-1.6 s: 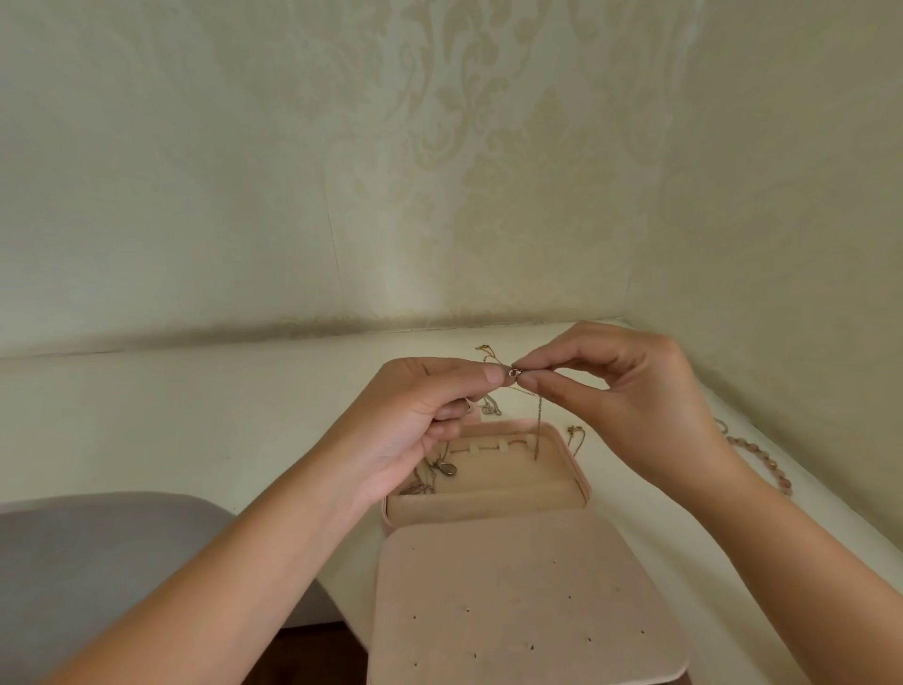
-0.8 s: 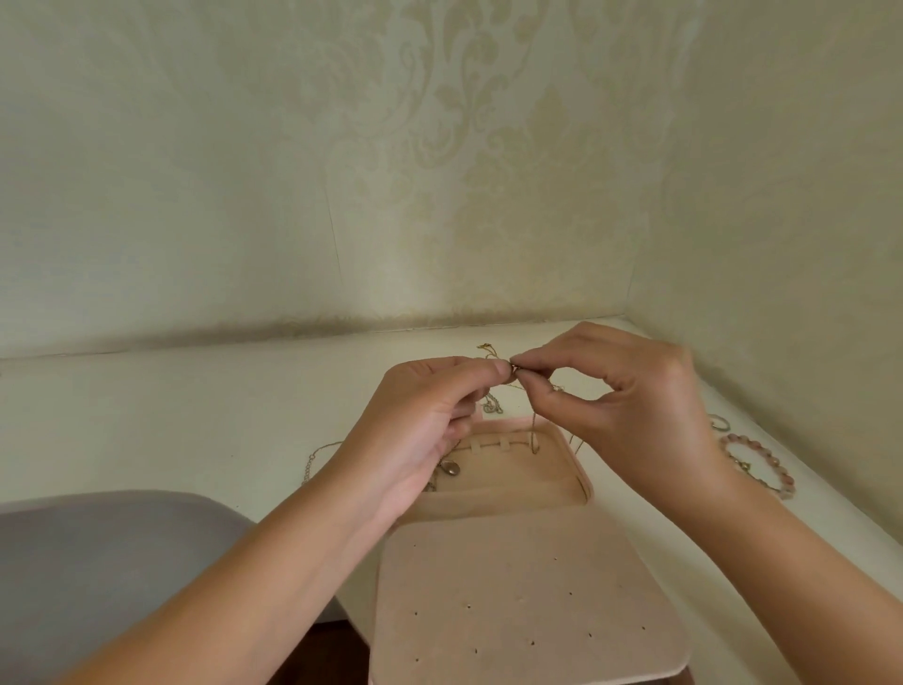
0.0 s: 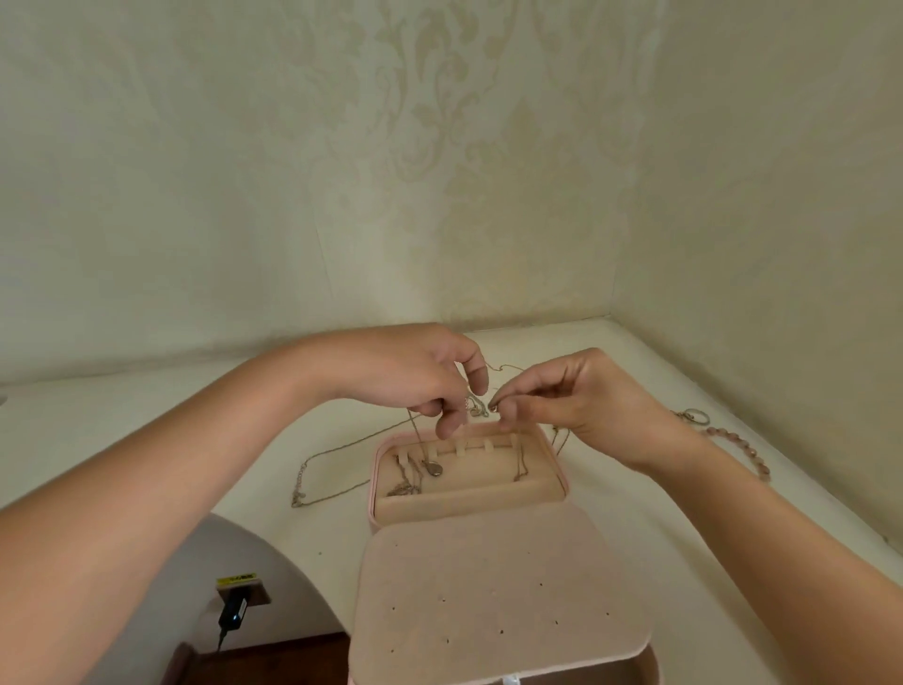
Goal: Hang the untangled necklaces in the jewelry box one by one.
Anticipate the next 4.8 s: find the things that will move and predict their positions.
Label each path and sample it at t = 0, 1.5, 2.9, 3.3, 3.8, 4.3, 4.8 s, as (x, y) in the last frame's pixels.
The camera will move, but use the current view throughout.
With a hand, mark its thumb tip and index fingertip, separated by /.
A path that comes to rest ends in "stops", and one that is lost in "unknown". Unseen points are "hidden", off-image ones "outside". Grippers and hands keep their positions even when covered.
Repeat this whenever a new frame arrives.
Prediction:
pink jewelry box: (490, 559) (490, 559) (490, 559) (490, 559) (490, 559) (490, 559) (513, 566)
necklace with round pendant: (491, 412) (484, 406) (484, 395) (484, 392) (489, 386) (493, 388) (453, 356)
left hand: (456, 401)/(480, 402) (471, 401)/(467, 416) (469, 385)/(473, 395) (471, 384)/(478, 390) (479, 378)/(484, 383) (462, 389)/(468, 392) (465, 481)/(442, 486)
right hand: (501, 412)/(493, 406) (498, 388)/(487, 400) (493, 377)/(479, 386) (494, 380)/(480, 388) (504, 371)/(492, 382) (498, 365)/(495, 381) (465, 268)/(470, 282)

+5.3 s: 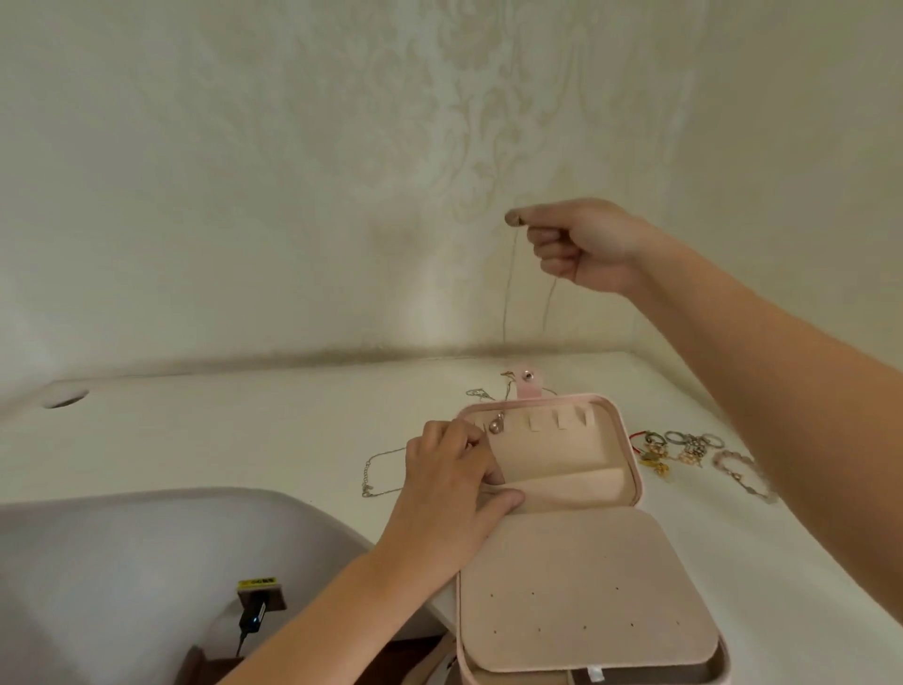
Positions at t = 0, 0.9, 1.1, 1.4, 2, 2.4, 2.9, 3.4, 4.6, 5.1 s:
pink jewelry box: (571, 547) (572, 548) (572, 550) (570, 550) (571, 547) (569, 546) (540, 515) (313, 435) (317, 461) (341, 469)
necklace with round pendant: (506, 322) (529, 307) (522, 347) (493, 390) (490, 440) (500, 439) (357, 420) stops
silver pendant necklace: (384, 469) (384, 469) (384, 469) (384, 469) (384, 469) (384, 469) (384, 469) (384, 469) (442, 451) (479, 411)
left hand: (523, 489)/(495, 484) (518, 487)/(485, 480) (520, 486)/(485, 481) (522, 482)/(487, 481) (519, 485)/(485, 483) (521, 482)/(485, 483) (486, 455)/(463, 453) (280, 396)/(265, 395) (287, 422)/(269, 422) (314, 426)/(293, 428)
right hand: (518, 219)/(511, 227) (522, 155)/(516, 171) (522, 204)/(512, 224) (508, 290)/(497, 294) (500, 390)/(499, 390) (513, 394)/(509, 394) (573, 381)/(568, 403) (482, 461)/(448, 452) (461, 474)/(468, 463) (481, 365)/(468, 364)

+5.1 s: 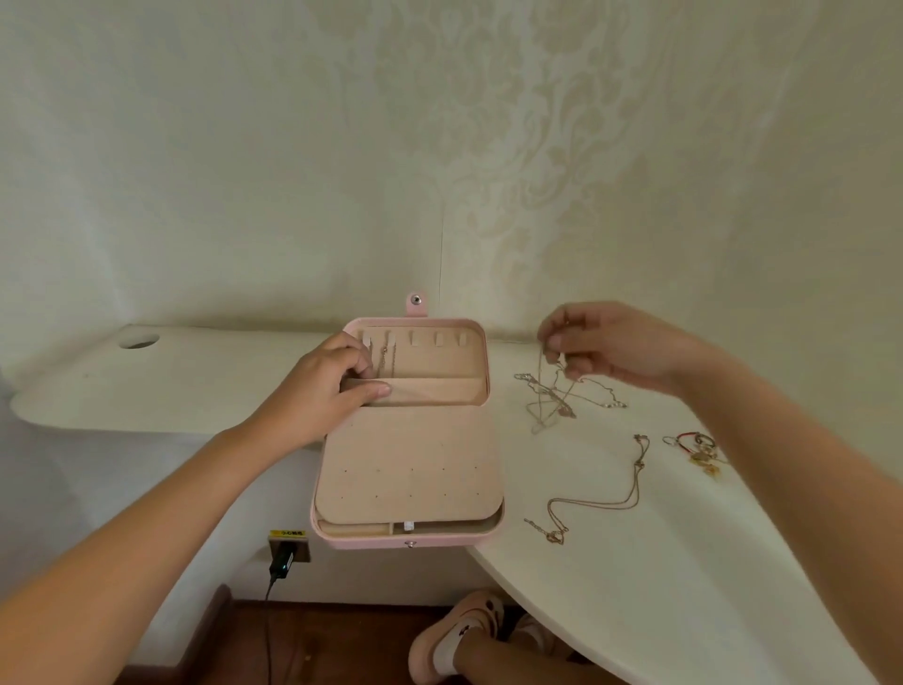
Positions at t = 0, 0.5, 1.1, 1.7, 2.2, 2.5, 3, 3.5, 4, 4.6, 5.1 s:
pink jewelry box: (412, 432) (469, 466) (486, 473) (489, 473) (489, 473) (490, 474) (488, 473) (485, 473) (489, 464) (493, 463) (498, 461)
silver pendant necklace: (545, 393) (541, 322) (487, 252) (478, 303) (447, 336) (450, 384) (446, 386) (442, 386) (451, 389) (457, 385) (461, 383)
left hand: (381, 391)/(365, 390) (439, 419)/(422, 417) (448, 430)/(429, 425) (452, 429)/(431, 423) (453, 424)/(432, 419) (452, 425)/(433, 418) (450, 419)/(427, 420) (444, 419)/(425, 420) (448, 413)/(429, 415) (459, 418)/(435, 415) (455, 421)/(432, 421)
right hand: (551, 349)/(541, 346) (568, 173)/(545, 162) (487, 105)/(471, 98) (452, 171)/(439, 161) (437, 248)/(434, 246) (438, 336)/(429, 336) (446, 351)/(440, 350) (448, 350)/(448, 352) (453, 450)/(461, 429) (442, 358)/(445, 351) (449, 356)/(453, 352)

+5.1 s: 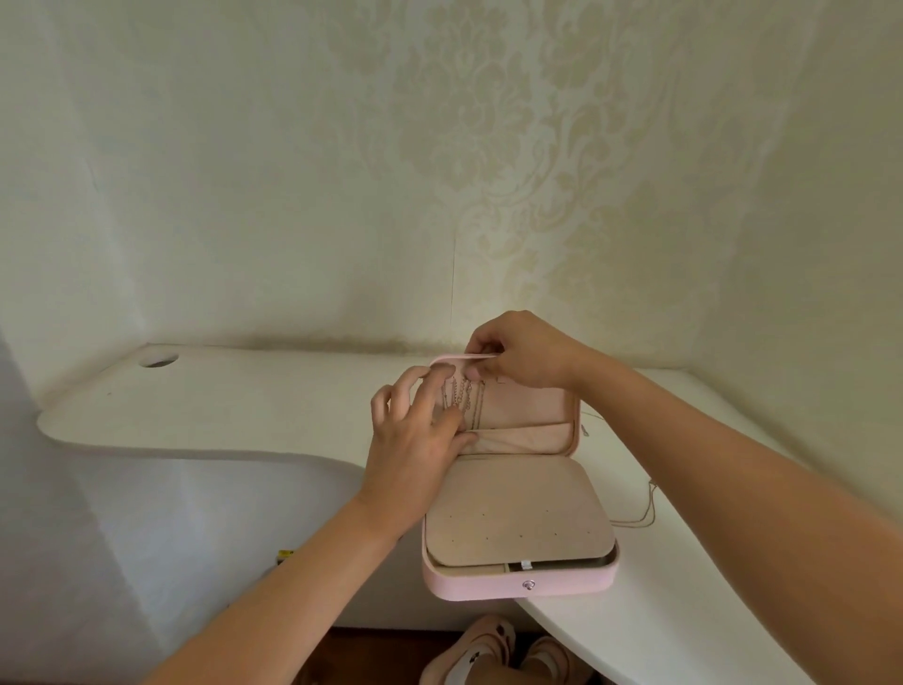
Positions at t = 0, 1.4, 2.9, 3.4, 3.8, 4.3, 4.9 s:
pink jewelry box: (514, 479) (518, 472) (488, 469) (490, 469) (491, 461) (496, 451) (500, 454)
silver pendant necklace: (477, 401) (478, 378) stops
rose gold pendant necklace: (643, 518) (643, 518) (622, 521) (647, 507) (653, 507) (653, 485) (656, 468)
left hand: (470, 439)/(448, 438) (472, 434)/(463, 432) (444, 433)/(441, 432) (461, 417)/(439, 428) (467, 414)/(441, 407) (471, 415)/(445, 404) (471, 420)/(462, 416)
right hand: (464, 374)/(468, 370) (525, 390)/(505, 366) (625, 522)/(615, 515) (649, 562)/(658, 551) (651, 580)/(662, 549) (649, 476)/(658, 485) (637, 393)/(605, 391)

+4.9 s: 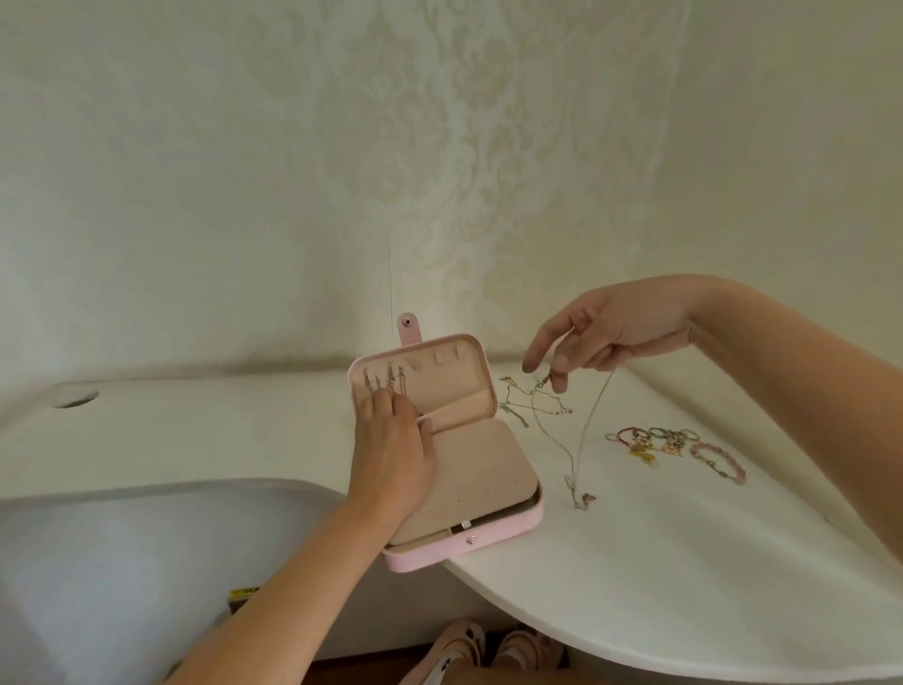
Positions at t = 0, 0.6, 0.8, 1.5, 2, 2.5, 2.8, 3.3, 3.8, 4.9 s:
rose gold pendant necklace: (574, 441) (530, 371) (524, 337) (443, 312) (444, 330) (447, 367) (446, 381) (436, 384) (437, 387) (433, 370)
left hand: (416, 422)/(408, 420) (444, 412)/(427, 399) (444, 413)/(428, 401) (440, 428)/(423, 422) (441, 426)/(425, 422) (441, 418)/(428, 419) (441, 419)/(426, 423) (441, 420)/(426, 422) (443, 419)/(428, 422) (432, 428)/(444, 424)
right hand: (556, 378)/(531, 380) (519, 250)/(492, 257) (483, 220)/(459, 223) (419, 179)/(399, 186) (433, 242)/(431, 238) (429, 329)/(428, 324) (429, 352)/(424, 350) (432, 359)/(437, 359) (434, 362)/(431, 352) (477, 370)/(465, 354)

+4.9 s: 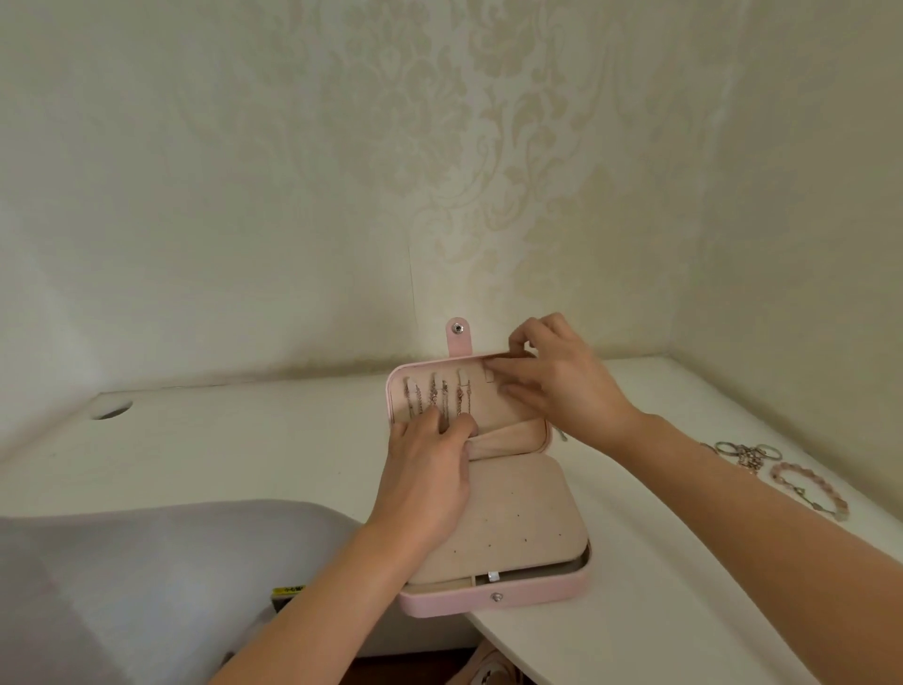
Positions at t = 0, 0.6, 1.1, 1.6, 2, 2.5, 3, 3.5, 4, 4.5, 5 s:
pink jewelry box: (485, 484) (478, 480) (465, 475) (467, 475) (468, 477) (470, 479) (469, 476) (470, 471) (474, 468) stops
silver chain necklace: hidden (550, 421) (548, 420) (566, 453) stops
gold chain necklace: (579, 410) (579, 410) (579, 410) (579, 410) (579, 410) (580, 399) (580, 397) (543, 336) (438, 290) (438, 325) (446, 368)
left hand: (454, 447)/(468, 442) (447, 440)/(454, 435) (437, 425)/(442, 420) (437, 425)/(442, 417) (438, 418)/(445, 408) (440, 421)/(449, 414) (440, 426)/(448, 420) (436, 426)/(452, 416) (436, 429)/(457, 412) (442, 452)/(460, 428) (437, 454)/(457, 430)
right hand: (504, 381)/(490, 362) (518, 355)/(512, 343) (591, 466)/(563, 450) (599, 397)/(585, 387) (557, 390)/(553, 364) (580, 388)/(566, 376) (573, 368)/(569, 372) (520, 264)/(497, 264) (443, 220)/(425, 218) (449, 261)/(447, 261) (459, 353)/(455, 350)

